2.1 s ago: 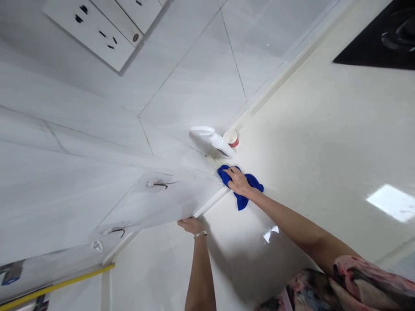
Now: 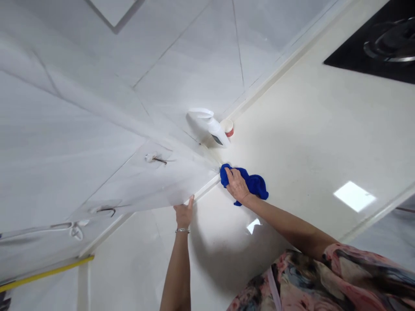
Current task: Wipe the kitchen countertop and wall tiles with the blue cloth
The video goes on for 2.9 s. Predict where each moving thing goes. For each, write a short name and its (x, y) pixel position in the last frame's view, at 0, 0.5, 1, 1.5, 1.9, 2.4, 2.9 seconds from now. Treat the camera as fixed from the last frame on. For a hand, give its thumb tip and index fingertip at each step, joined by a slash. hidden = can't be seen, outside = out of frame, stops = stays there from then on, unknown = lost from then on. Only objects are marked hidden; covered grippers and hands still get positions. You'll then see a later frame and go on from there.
blue cloth: (245, 183) (241, 187) (230, 193) (227, 195) (215, 203) (206, 207) (187, 227)
left hand: (192, 197)/(186, 196) (195, 196)/(182, 203) (195, 194)/(177, 197) (184, 220)/(174, 212) (186, 223)/(175, 215) (185, 224)/(174, 217) (182, 224)/(174, 216)
right hand: (229, 183)/(224, 168) (226, 188)/(219, 176) (216, 196)/(209, 184) (215, 196)/(209, 186) (204, 205)/(198, 196) (196, 213)/(190, 205) (184, 218)/(186, 214)

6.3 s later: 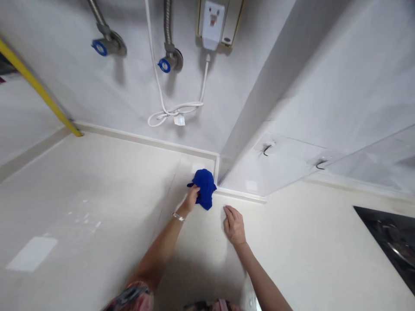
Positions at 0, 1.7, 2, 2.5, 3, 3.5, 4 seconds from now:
blue cloth: (204, 187) (205, 173) (201, 187) (203, 174) (204, 165) (202, 181) (199, 192)
left hand: (200, 187)/(203, 192) (216, 169)/(215, 171) (213, 186)/(212, 189) (215, 171)/(214, 172) (215, 163)/(214, 162) (210, 183)/(210, 184) (210, 195)/(210, 195)

